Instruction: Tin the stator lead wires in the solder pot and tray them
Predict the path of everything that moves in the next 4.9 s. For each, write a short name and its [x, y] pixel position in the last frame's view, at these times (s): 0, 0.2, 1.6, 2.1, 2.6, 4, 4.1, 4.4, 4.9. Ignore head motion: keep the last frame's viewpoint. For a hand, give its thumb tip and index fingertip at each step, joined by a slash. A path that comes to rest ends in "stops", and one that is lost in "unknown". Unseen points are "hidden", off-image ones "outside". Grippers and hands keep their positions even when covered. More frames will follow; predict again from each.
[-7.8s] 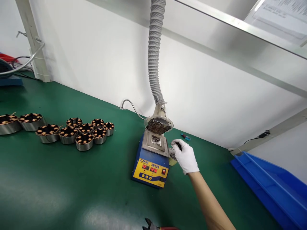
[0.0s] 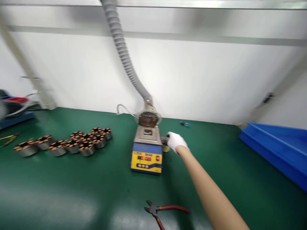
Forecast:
copper-wound steel stator: [27, 148] [27, 148] [87, 181] outside outside outside outside outside outside
copper-wound steel stator: [45, 142] [45, 142] [72, 178] [89, 180] stops

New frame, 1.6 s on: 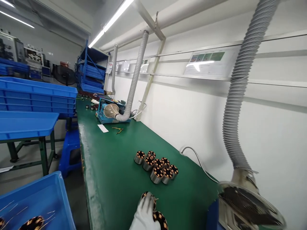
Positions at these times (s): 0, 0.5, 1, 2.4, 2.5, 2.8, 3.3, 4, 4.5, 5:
copper-wound steel stator: [160, 222] outside outside outside outside outside outside outside outside outside
copper-wound steel stator: [148, 201] [163, 223] stops
left hand: [157, 220]/[155, 200] outside outside unknown

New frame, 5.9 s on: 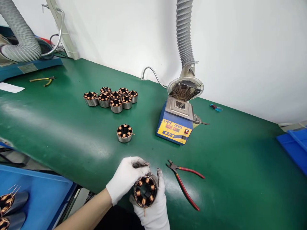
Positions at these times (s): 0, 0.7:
right hand: [133, 193]/[160, 169] [133, 194]/[154, 169]

